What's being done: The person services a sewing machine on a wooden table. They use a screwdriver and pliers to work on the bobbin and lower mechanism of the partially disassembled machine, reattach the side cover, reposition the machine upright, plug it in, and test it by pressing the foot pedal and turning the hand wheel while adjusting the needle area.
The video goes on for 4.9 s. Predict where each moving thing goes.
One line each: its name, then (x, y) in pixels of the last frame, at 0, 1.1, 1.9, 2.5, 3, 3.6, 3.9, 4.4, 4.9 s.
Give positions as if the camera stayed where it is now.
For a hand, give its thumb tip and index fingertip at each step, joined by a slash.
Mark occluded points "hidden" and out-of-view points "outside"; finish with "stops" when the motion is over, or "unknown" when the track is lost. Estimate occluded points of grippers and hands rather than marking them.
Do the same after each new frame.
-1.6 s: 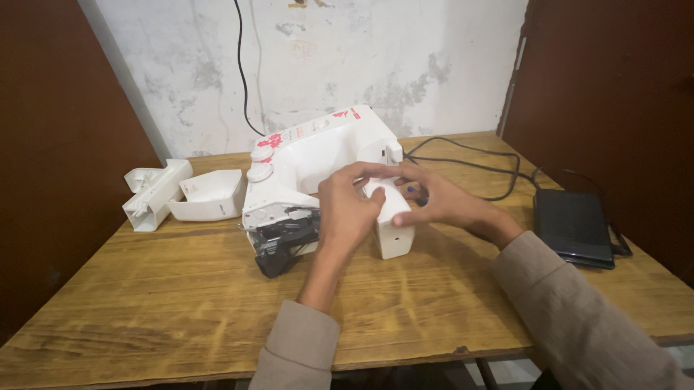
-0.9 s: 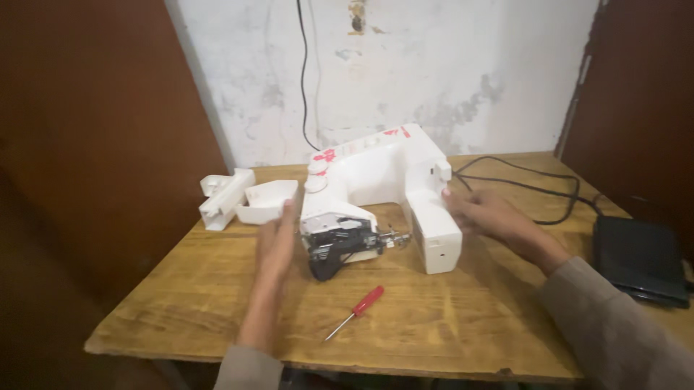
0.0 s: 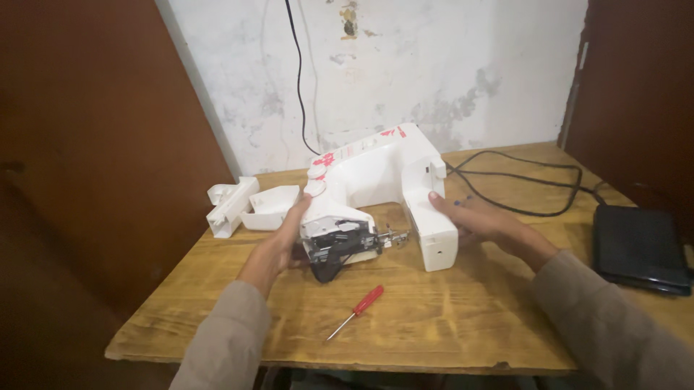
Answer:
white sewing machine with red flowers: (374, 190) (375, 192) (377, 193) (377, 191) (376, 193) (379, 193) (382, 194) (383, 198) (391, 197)
left hand: (308, 190)/(328, 216) (312, 197)/(335, 226) (317, 195)/(342, 217) (316, 201)/(338, 209) (312, 203)/(333, 219) (300, 189)/(345, 211) (301, 194)/(355, 224) (300, 203)/(342, 247) (315, 198)/(368, 229)
right hand: (434, 197)/(455, 234) (399, 181)/(439, 161) (401, 179)/(436, 171) (399, 178)/(435, 170) (396, 177)/(437, 158) (399, 179)/(435, 170) (405, 182)/(443, 172) (410, 185)/(447, 170) (420, 185)/(451, 172)

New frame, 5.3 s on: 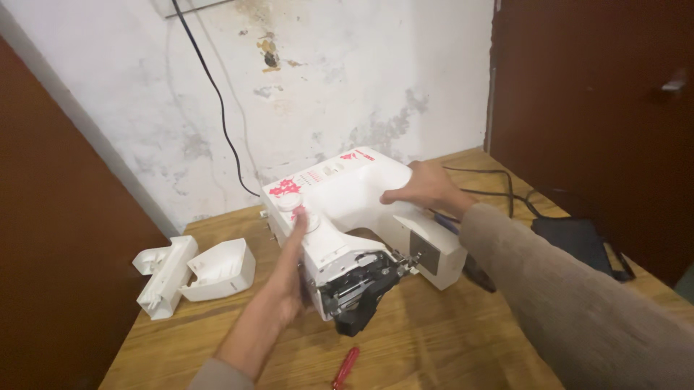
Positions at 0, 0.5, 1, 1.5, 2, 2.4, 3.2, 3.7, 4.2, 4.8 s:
white sewing machine with red flowers: (352, 220) (356, 213) (350, 205) (336, 205) (327, 212) (332, 213) (317, 207) (320, 211) (328, 208) (329, 210)
left hand: (297, 213)/(338, 239) (340, 210)/(347, 228) (317, 182)/(318, 196) (299, 177)/(297, 192) (300, 175)/(297, 193) (312, 175)/(298, 188) (280, 183)/(258, 186) (286, 187)/(258, 182) (302, 188)/(273, 179) (297, 203)/(275, 184)
right hand: (382, 200)/(405, 189) (390, 193)/(404, 185) (382, 191)/(400, 200) (368, 198)/(386, 204) (366, 211)/(379, 219) (363, 231)/(374, 240) (341, 252)/(346, 256) (359, 260)/(372, 297) (403, 250)/(404, 192) (395, 268)/(393, 198)

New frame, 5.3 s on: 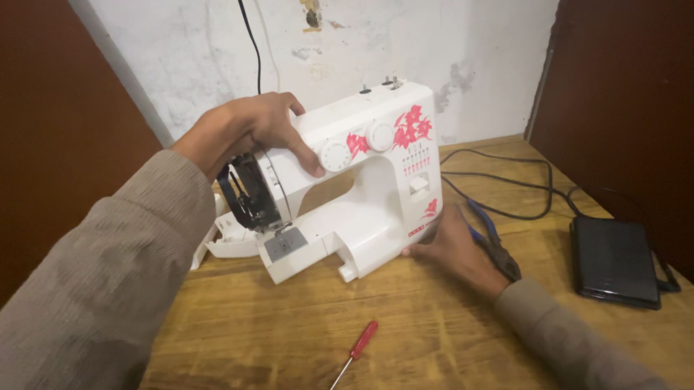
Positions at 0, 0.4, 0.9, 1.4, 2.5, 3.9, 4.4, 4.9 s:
white sewing machine with red flowers: (352, 179) (350, 181) (345, 183) (349, 183) (347, 187) (342, 188) (346, 183) (346, 183)
left hand: (311, 173)/(294, 116) (313, 176)/(300, 115) (312, 177)/(305, 119) (302, 179)/(232, 124) (294, 258)/(273, 234) (282, 243)/(272, 239) (269, 255)/(259, 259) (302, 226)/(297, 212)
right hand: (402, 253)/(419, 210) (401, 256)/(435, 216) (402, 255)/(425, 219) (400, 249)/(429, 207) (402, 251)/(438, 213) (396, 235)/(420, 209) (404, 213)/(421, 194) (412, 112)/(436, 79)

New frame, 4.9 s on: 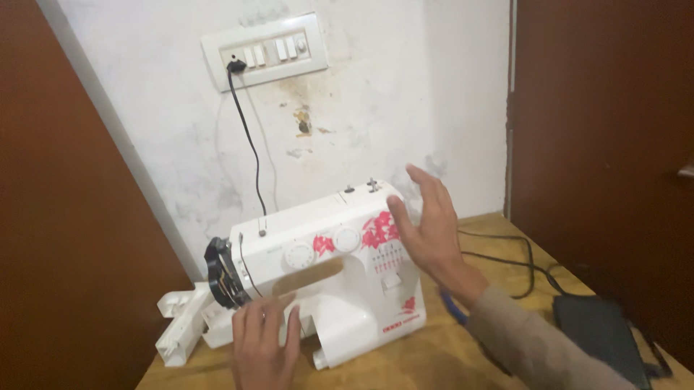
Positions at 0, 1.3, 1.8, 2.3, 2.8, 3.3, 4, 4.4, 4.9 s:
white sewing machine with red flowers: (331, 276) (331, 276) (331, 276) (331, 276) (331, 276) (331, 276) (347, 248) (338, 250) (333, 251)
left hand: (294, 312)/(289, 298) (293, 99)/(258, 58) (291, 99)/(262, 62) (305, 130)/(288, 111) (200, 264)/(194, 250) (233, 294)/(226, 273) (283, 322)/(252, 292) (279, 319)/(248, 294) (278, 315)/(252, 287)
right hand: (392, 200)/(410, 171) (358, 219)/(351, 212) (352, 225)/(345, 215) (363, 222)/(352, 206) (398, 228)/(397, 197) (427, 231)/(433, 210) (424, 231)/(401, 232) (427, 232)/(403, 231) (408, 252)/(396, 252)

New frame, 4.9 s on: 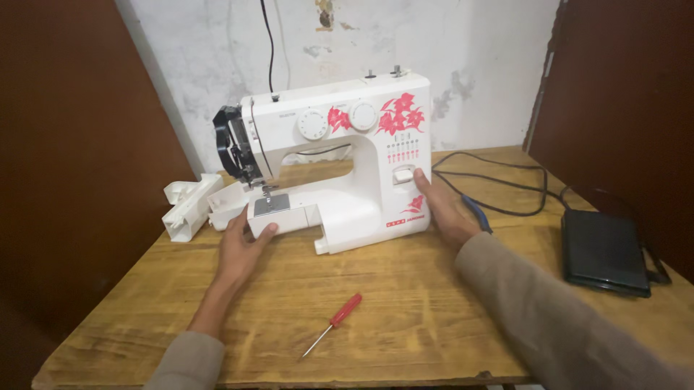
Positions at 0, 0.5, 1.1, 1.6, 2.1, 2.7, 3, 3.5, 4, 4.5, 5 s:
white sewing machine with red flowers: (342, 163) (344, 163) (344, 162) (344, 162) (343, 164) (342, 167) (340, 166) (339, 168) (332, 174) (312, 173) (297, 171)
black power cord with connector plug: (439, 172) (439, 172) (439, 172) (439, 172) (439, 172) (439, 172) (439, 172) (437, 167) (432, 157) (429, 146) (439, 145)
left hand: (281, 219)/(257, 193) (285, 216)/(260, 186) (285, 216)/(256, 191) (285, 216)/(257, 192) (283, 218)/(257, 192) (282, 217)/(264, 196) (280, 218)/(267, 206) (280, 221)/(265, 211) (266, 238)/(257, 233) (249, 233)/(241, 226) (241, 231)/(226, 220)
right hand: (418, 174)/(404, 178) (421, 172)/(412, 177) (422, 170)/(413, 178) (422, 170)/(411, 176) (419, 172)/(410, 174) (418, 177)/(412, 177) (414, 176)/(408, 177) (445, 148)/(434, 150) (412, 176)/(416, 172) (424, 164)/(412, 157) (418, 167)/(404, 154)

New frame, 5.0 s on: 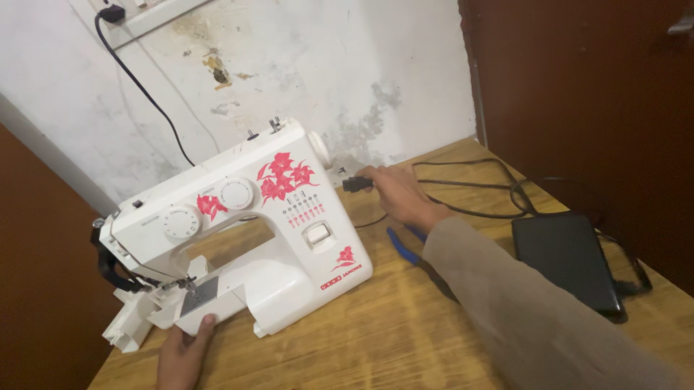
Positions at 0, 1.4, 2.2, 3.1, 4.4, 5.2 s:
white sewing machine with red flowers: (247, 233) (247, 233) (243, 233) (228, 240) (236, 237) (236, 237)
black power cord with connector plug: (356, 184) (353, 203) (351, 206) (346, 209) stops
left hand: (215, 307)/(202, 296) (217, 304)/(207, 298) (211, 305)/(200, 295) (201, 311)/(190, 312) (204, 318)/(197, 322) (203, 318)/(204, 320)
right hand: (380, 185)/(361, 176) (362, 202)/(357, 195) (359, 204)/(352, 198) (352, 205)/(347, 201) (357, 207)/(352, 203) (349, 206)/(346, 203)

